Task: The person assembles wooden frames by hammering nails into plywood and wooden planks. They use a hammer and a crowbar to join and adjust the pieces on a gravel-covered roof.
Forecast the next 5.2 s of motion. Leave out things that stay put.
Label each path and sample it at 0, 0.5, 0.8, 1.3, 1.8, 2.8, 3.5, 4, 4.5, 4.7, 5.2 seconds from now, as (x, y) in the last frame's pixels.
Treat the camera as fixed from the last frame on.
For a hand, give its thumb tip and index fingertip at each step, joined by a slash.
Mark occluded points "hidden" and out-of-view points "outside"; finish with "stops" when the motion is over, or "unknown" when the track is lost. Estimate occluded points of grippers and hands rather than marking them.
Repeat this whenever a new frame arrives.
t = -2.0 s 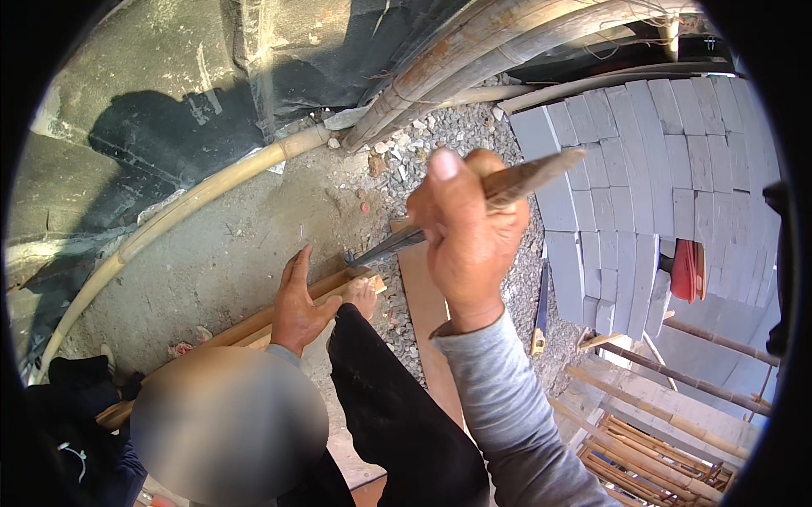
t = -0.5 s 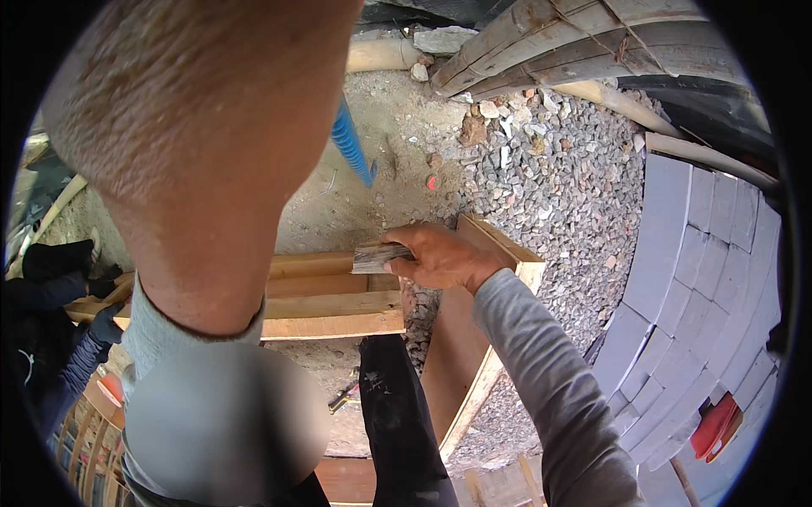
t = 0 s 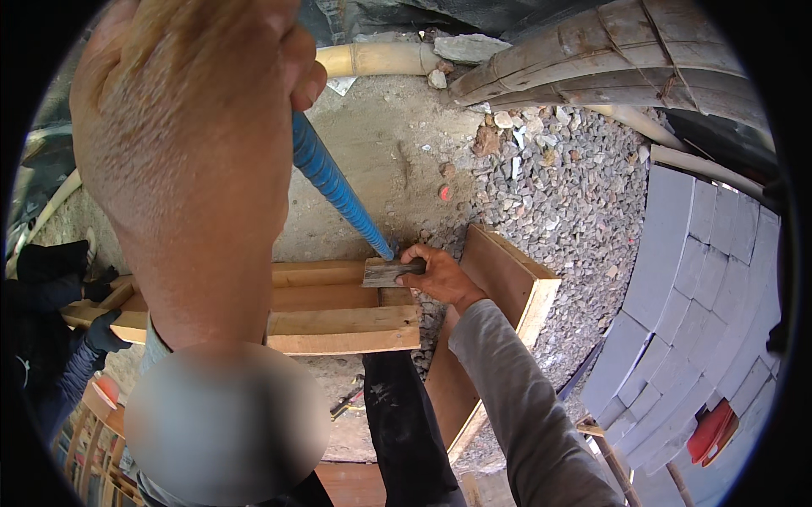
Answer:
blue rebar crowbar: (320, 167) (405, 22) (503, 154) (483, 211) (458, 161) (486, 177) (474, 185) (464, 170) (465, 156) (466, 182) (431, 136)
small wooden block: (391, 271) (409, 258) (393, 265) (400, 268) (389, 284) (374, 293) (358, 296) (372, 285) (367, 283) (367, 280) (363, 286)
left hand: (157, 57)/(197, 93) outside/(487, 17) (404, 162)/(401, 119) (363, 279)/(371, 255) (360, 300)/(364, 275) (360, 315)/(360, 287) (360, 323)/(357, 296) (371, 305)/(380, 289) (371, 295)/(377, 285) (374, 295)/(380, 283) (380, 287)/(383, 276)
right hand: (400, 283)/(405, 264) (397, 272)/(408, 220) (430, 201)/(432, 195) (449, 209)/(453, 204) (429, 162)/(425, 149) (463, 164)/(464, 152) (447, 183)/(446, 177) (434, 170)/(432, 167) (435, 160)/(435, 168) (426, 172)/(426, 178) unknown

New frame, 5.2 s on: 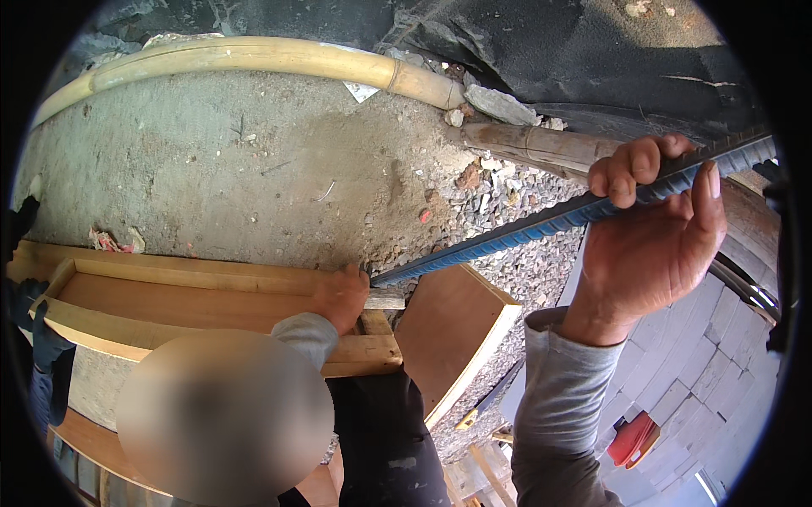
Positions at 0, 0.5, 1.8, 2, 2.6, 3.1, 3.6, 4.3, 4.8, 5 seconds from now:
blue rebar crowbar: (546, 223) (555, 206) (583, 426) (575, 480) (544, 427) (470, 357) (455, 343) (423, 367) stops
small wooden block: (383, 300) (310, 384) (310, 384) (310, 384) (310, 384) (310, 384) (310, 384) hidden hidden hidden
red claw hammer with black and yellow grip: (289, 405) (289, 405) (289, 405) (289, 405) (289, 405) (289, 405) (292, 404) (298, 403) (273, 480) outside
plywood panel with timber frame: (203, 304) (189, 312) (197, 281) outside stops
plywood panel with pale weathered edge: (450, 336) (450, 336) (450, 336) (450, 336) (450, 336) (450, 336) (450, 336) (450, 336) (450, 336) (353, 365)
left hand: (351, 295)/(355, 284) (313, 358)/(292, 333) (296, 344)/(286, 325) (211, 391)/(204, 372) (197, 401)/(196, 375) (301, 394)/(322, 363) (188, 411)/(208, 379) (188, 496)/(195, 474) (325, 482)/(356, 482) (359, 458)/(386, 464)
right hand: (707, 184)/(664, 143) (732, 174)/(688, 196) unknown

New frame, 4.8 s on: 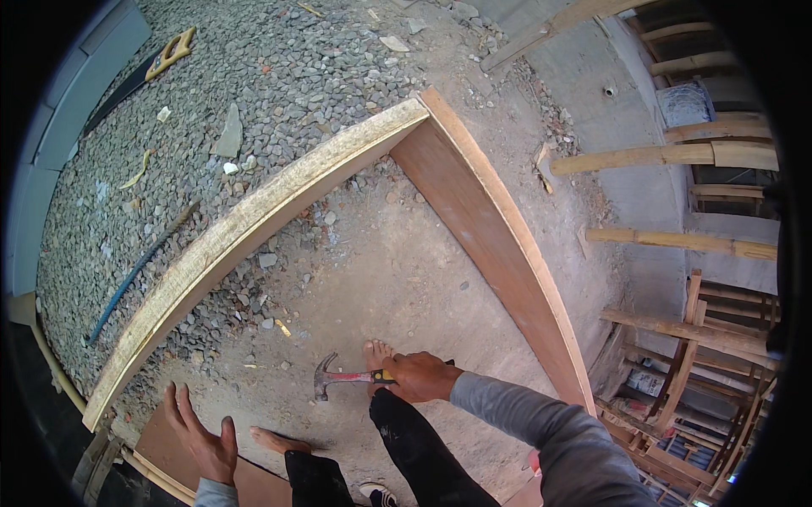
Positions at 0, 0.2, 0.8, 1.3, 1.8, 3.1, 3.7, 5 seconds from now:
red claw hammer with black and yellow grip: (358, 376) (403, 344) (436, 194) (464, 139) (445, 162) (406, 230) (350, 273) (392, 219)
plywood panel with pale weathered edge: (235, 228) (246, 225) (249, 233) (247, 234) (254, 232) (254, 225) (256, 234) (273, 227)
left hand: (224, 420)/(184, 388) (212, 294)/(185, 238) (222, 282)/(198, 246) (223, 283)/(200, 245) (222, 287)/(198, 249) (214, 289)/(192, 253) (223, 294)/(201, 256) (209, 306)/(189, 263)
right hand: (387, 386)/(390, 368) (450, 352)/(449, 335) (480, 223)/(480, 207) (489, 190)/(503, 174) (489, 193)/(502, 175) (458, 256)/(468, 236) (417, 266)/(413, 255) (409, 277)/(414, 263)

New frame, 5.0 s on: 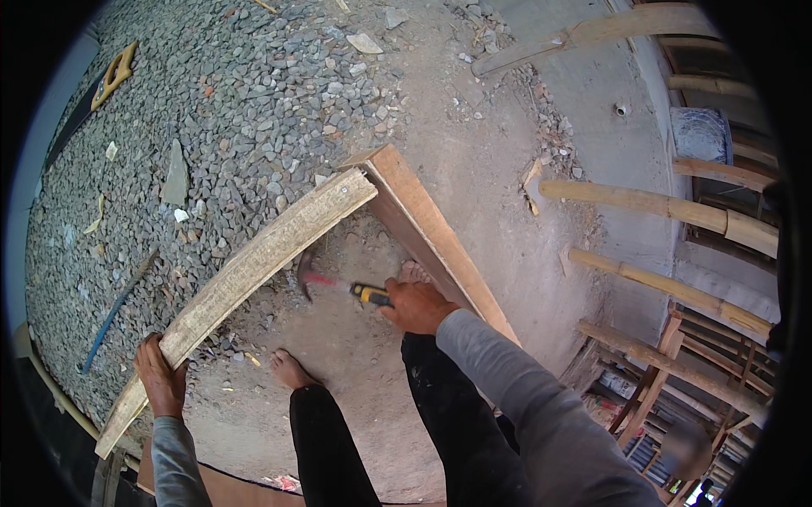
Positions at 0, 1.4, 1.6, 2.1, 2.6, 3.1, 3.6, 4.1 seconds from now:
red claw hammer with black and yellow grip: (345, 286) (434, 247) (341, 474) (407, 344) (441, 254) (399, 321) (440, 339) (463, 359)
plywood panel with pale weathered edge: (228, 289) (219, 300) (218, 300) (218, 301) (219, 303) (218, 312) (177, 339) (162, 296)
left hand: (183, 367)/(157, 336) (189, 361)/(162, 331) (189, 362)/(163, 332) (191, 364)/(164, 334) (186, 368)/(161, 338) (182, 389)/(159, 361) (144, 388)/(123, 358) (232, 451)/(213, 435)
right hand: (363, 341)/(370, 323) (478, 329)/(501, 301) (447, 420)/(456, 382) (474, 359)/(485, 326) (483, 320)/(495, 289) (465, 362)/(463, 332) (479, 405)/(474, 378) (511, 420)/(507, 386)

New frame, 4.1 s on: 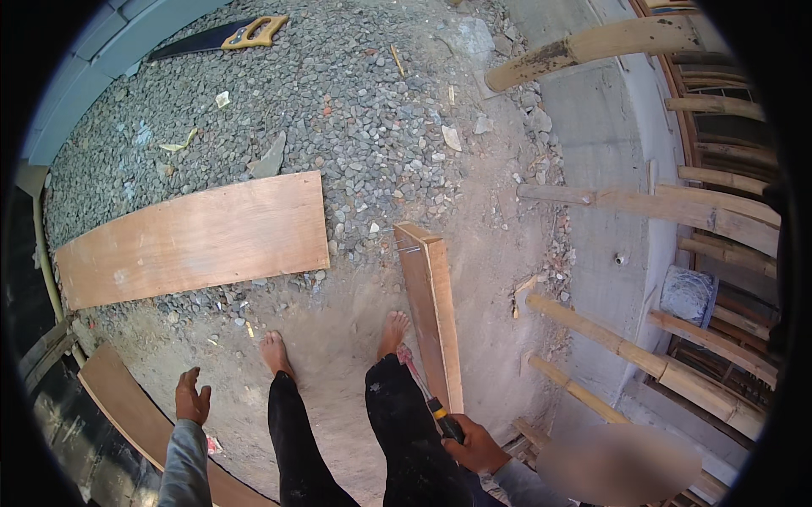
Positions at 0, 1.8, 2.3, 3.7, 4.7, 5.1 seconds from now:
red claw hammer with black and yellow grip: (425, 390) (377, 264) (336, 253) (339, 261) (355, 261) (397, 254)
reddish-brown plywood panel: (435, 336) (443, 380) (444, 363) stops
left hand: (203, 391)/(194, 371) (449, 283)/(465, 273) (450, 279)/(467, 272) stops
right hand: (442, 442)/(446, 420) (403, 261)/(370, 250) (372, 262)/(342, 246) (363, 264)/(335, 252) (378, 264)/(343, 256) (405, 252)/(375, 243)

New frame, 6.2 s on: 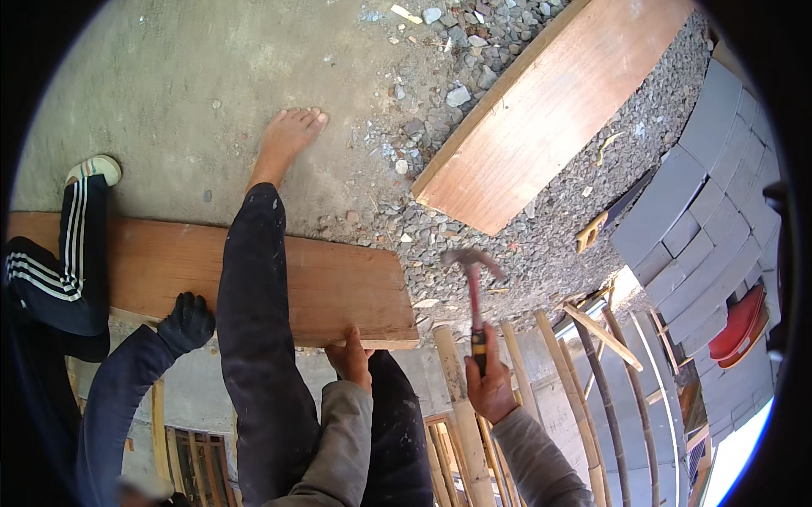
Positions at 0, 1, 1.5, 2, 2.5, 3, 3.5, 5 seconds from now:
red claw hammer with black and yellow grip: (476, 317) (485, 279) (514, 295) (478, 342) (454, 358) (491, 336) (550, 318) (517, 310)
right hand: (476, 357)/(496, 319) (479, 351)/(502, 313) (483, 362)/(506, 324) (470, 384)/(482, 361) (461, 387)/(469, 363) (486, 372)/(496, 350) (513, 364)/(518, 348) (492, 367)/(496, 350)

